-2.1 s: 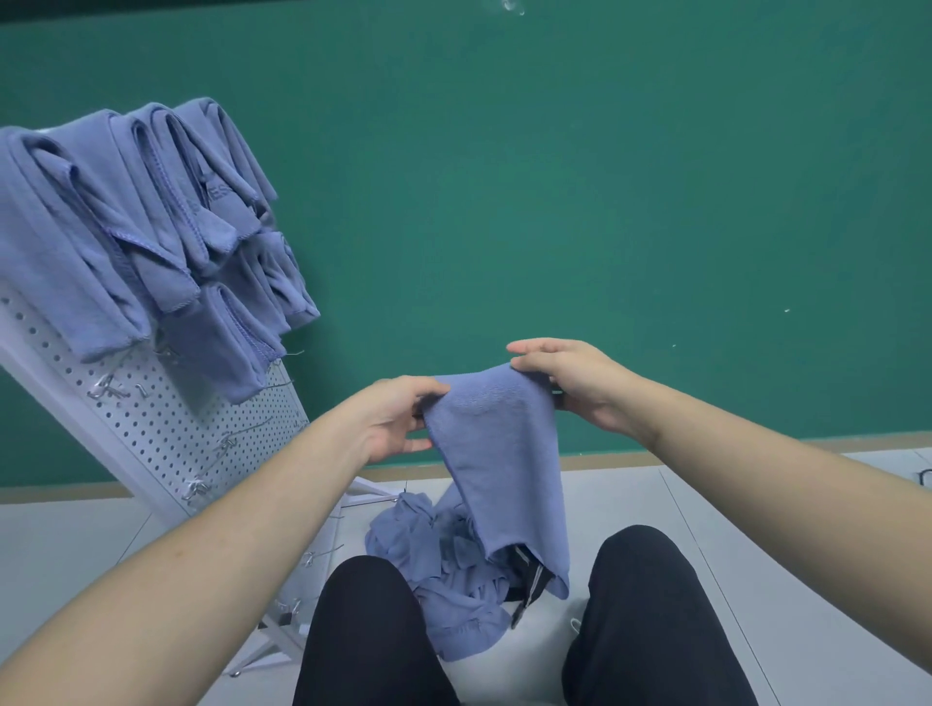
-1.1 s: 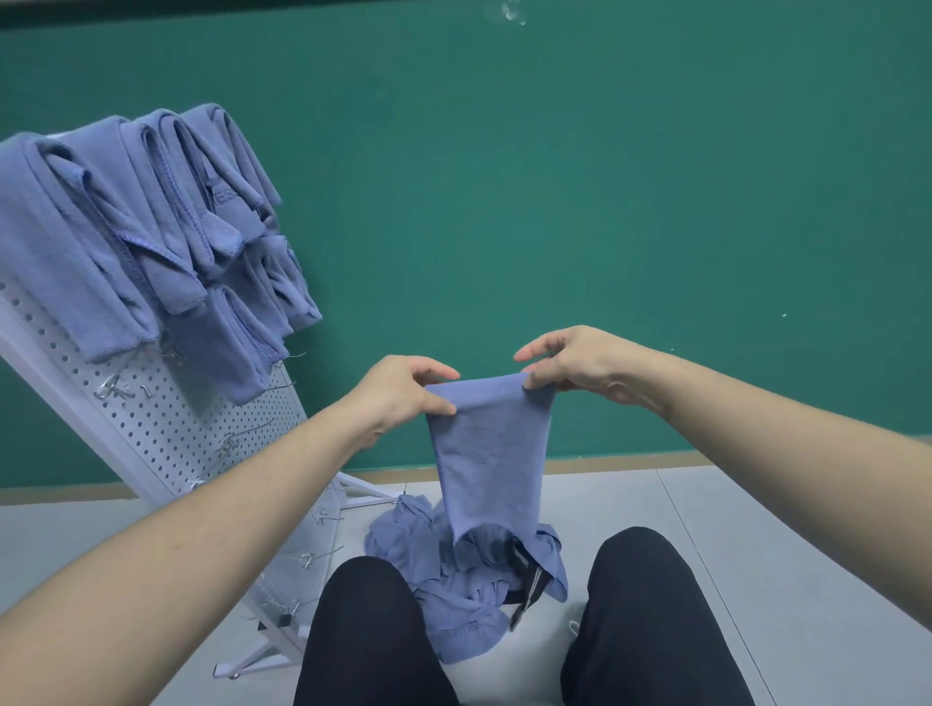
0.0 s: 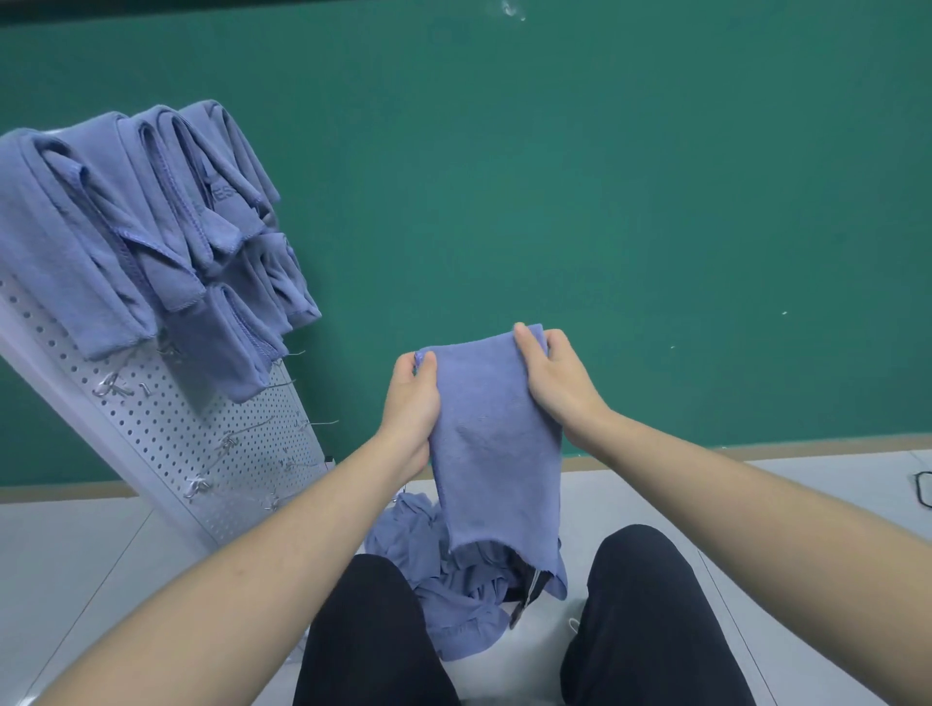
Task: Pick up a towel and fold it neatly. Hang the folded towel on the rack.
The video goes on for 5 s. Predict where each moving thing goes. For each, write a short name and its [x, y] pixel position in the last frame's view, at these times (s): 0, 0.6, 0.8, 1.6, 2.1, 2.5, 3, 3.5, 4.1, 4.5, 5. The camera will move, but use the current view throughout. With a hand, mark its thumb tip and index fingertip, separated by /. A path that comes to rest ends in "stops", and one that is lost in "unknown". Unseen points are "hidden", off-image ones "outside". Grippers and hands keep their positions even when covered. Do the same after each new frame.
blue towel: [495, 444] [489, 440] [494, 470] [487, 458] [479, 422] [482, 415] [446, 427] [374, 443] [253, 425] [202, 435] [177, 398]
left hand: [428, 356]/[442, 363] [459, 372]/[439, 395] [458, 371]/[444, 386] [475, 370]/[473, 366] [458, 356]/[461, 356] [436, 350]/[452, 352] [369, 386]/[393, 376] [291, 456]/[283, 440] [232, 411]/[220, 420] [178, 385]/[181, 363] [146, 339]/[158, 335]
right hand: [518, 328]/[523, 356] [496, 365]/[535, 380] [487, 385]/[519, 382] [486, 369]/[502, 372] [489, 365]/[463, 360] [471, 410]/[496, 382] [454, 449]/[484, 444] [376, 437]/[379, 401] [254, 400]/[260, 372] [233, 423]/[208, 370] [205, 359]/[174, 332]

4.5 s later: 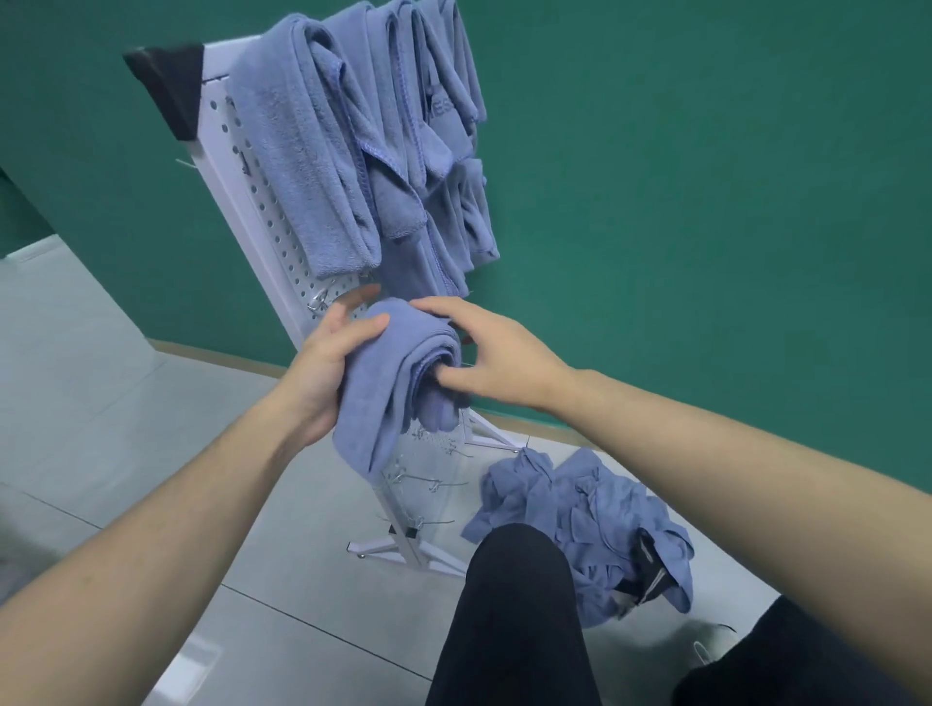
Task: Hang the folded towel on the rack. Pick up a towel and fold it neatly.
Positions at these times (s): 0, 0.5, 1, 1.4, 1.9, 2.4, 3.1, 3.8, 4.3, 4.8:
blue towel: [396, 371] [378, 329] [385, 296] [359, 293] [361, 289] [381, 306] [384, 306] [362, 313] hidden hidden
left hand: [388, 320]/[387, 295] [365, 265]/[370, 262] [344, 234]/[364, 248] [339, 248]/[349, 243] [340, 236]/[344, 233] [340, 277]/[311, 256] [404, 365]/[368, 314] [581, 404]/[580, 396] [612, 473]/[610, 468] [599, 504]/[589, 504]
right hand: [429, 369]/[412, 308] [412, 296]/[389, 262] [407, 253]/[395, 231] [379, 242]/[382, 245] [379, 228]/[391, 246] [374, 246]/[371, 265] [381, 328]/[395, 325] [632, 407]/[625, 404] [676, 483]/[666, 479] [618, 514]/[622, 509]

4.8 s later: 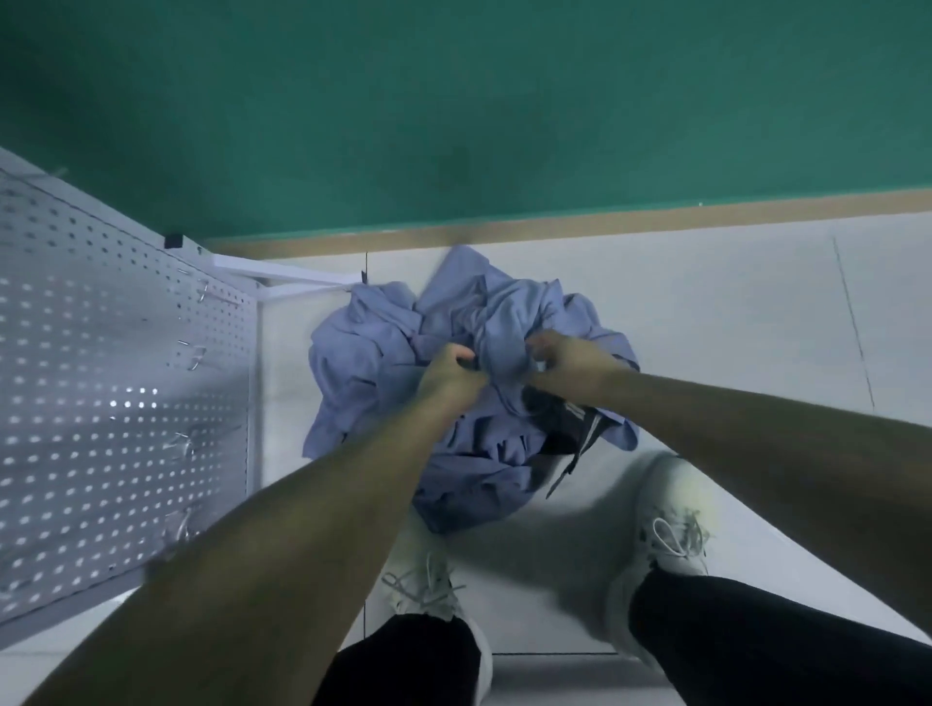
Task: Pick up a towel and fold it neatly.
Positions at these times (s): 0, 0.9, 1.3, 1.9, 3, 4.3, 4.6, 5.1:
blue towel with printed logo: [505, 338] [517, 305] [528, 301] [448, 307] [390, 528] [384, 413] [357, 394] [355, 405]
left hand: [489, 366]/[475, 366] [497, 252]/[513, 285] [501, 308]/[513, 303] [341, 196]/[351, 163] [211, 321]/[189, 310] [7, 277]/[41, 253] [2, 294]/[12, 295] [242, 293]/[256, 284]
right hand: [524, 376]/[530, 359] [507, 244]/[500, 248] [578, 218]/[594, 230] [563, 374]/[548, 364] [337, 325]/[271, 360] [542, 367]/[555, 357] [545, 270]/[622, 304] [423, 260]/[430, 272]

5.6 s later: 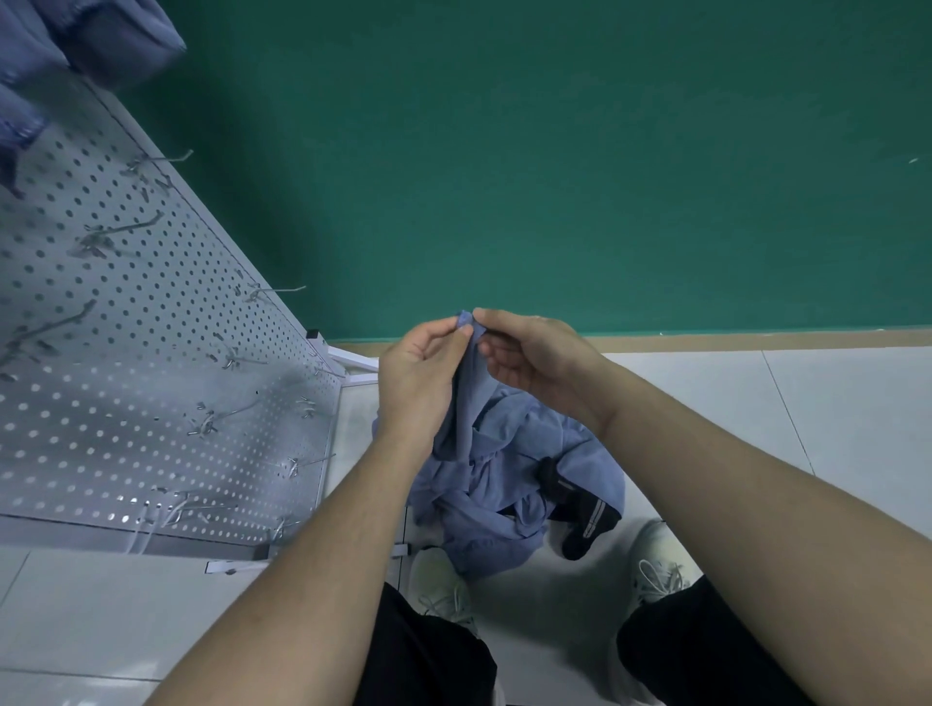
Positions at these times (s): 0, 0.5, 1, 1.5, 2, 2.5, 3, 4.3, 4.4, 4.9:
blue towel with printed logo: [465, 390] [462, 399] [463, 383] [462, 366] [442, 338] [425, 381] [519, 360] [732, 645] [651, 630] outside
left hand: [466, 332]/[468, 319] [476, 337]/[471, 328] [441, 314]/[451, 326] [430, 302]/[438, 311] [372, 207]/[380, 215] outside/[255, 30] unknown
right hand: [471, 316]/[477, 330] [478, 314]/[461, 328] [469, 352]/[471, 324] [469, 360]/[490, 347] [507, 321]/[528, 299] [591, 87]/[695, 54] unknown

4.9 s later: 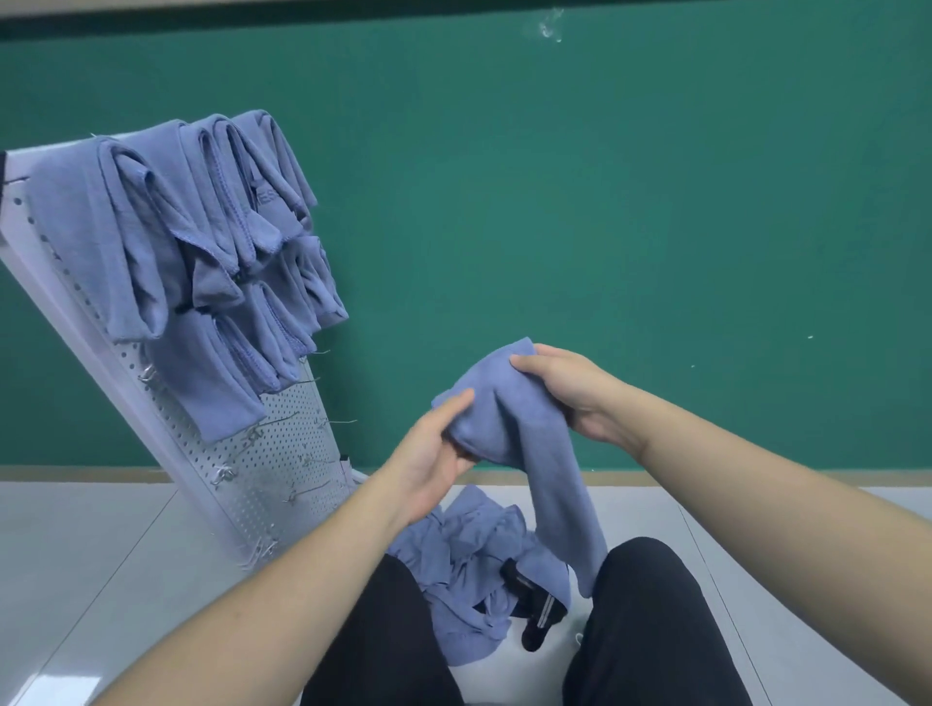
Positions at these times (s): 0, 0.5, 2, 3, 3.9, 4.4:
blue towel with printed logo: [527, 429] [488, 459] [506, 480] [507, 468] [517, 464] [512, 473]
left hand: [473, 397]/[492, 398] [464, 368]/[474, 371] [470, 412]/[471, 411] [466, 415]/[469, 391] [459, 358]/[461, 360] [479, 399]/[462, 414]
right hand: [513, 361]/[499, 367] [507, 399]/[499, 408] [525, 390]/[524, 399] [545, 404]/[540, 377] [555, 333]/[552, 351] [522, 391]/[544, 399]

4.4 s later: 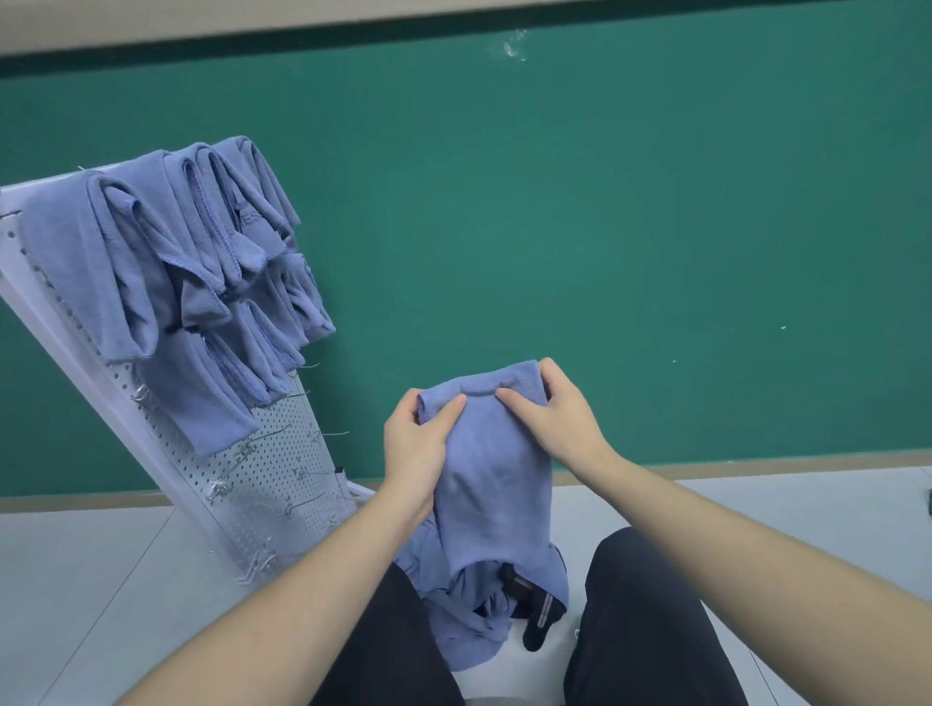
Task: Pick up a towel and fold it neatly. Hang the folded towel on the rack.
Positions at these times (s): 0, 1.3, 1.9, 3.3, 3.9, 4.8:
blue towel with printed logo: [495, 469] [486, 465] [481, 459] [413, 408] [349, 370] [312, 384]
left hand: [460, 400]/[445, 416] [457, 375]/[467, 369] [431, 371]/[448, 370] [403, 391]/[404, 394] [331, 377]/[335, 377] [298, 384]/[290, 385]
right hand: [501, 390]/[523, 397] [498, 376]/[468, 372] [461, 430]/[479, 409] [410, 389]/[410, 389] [350, 353]/[345, 356] [331, 380]/[317, 380]

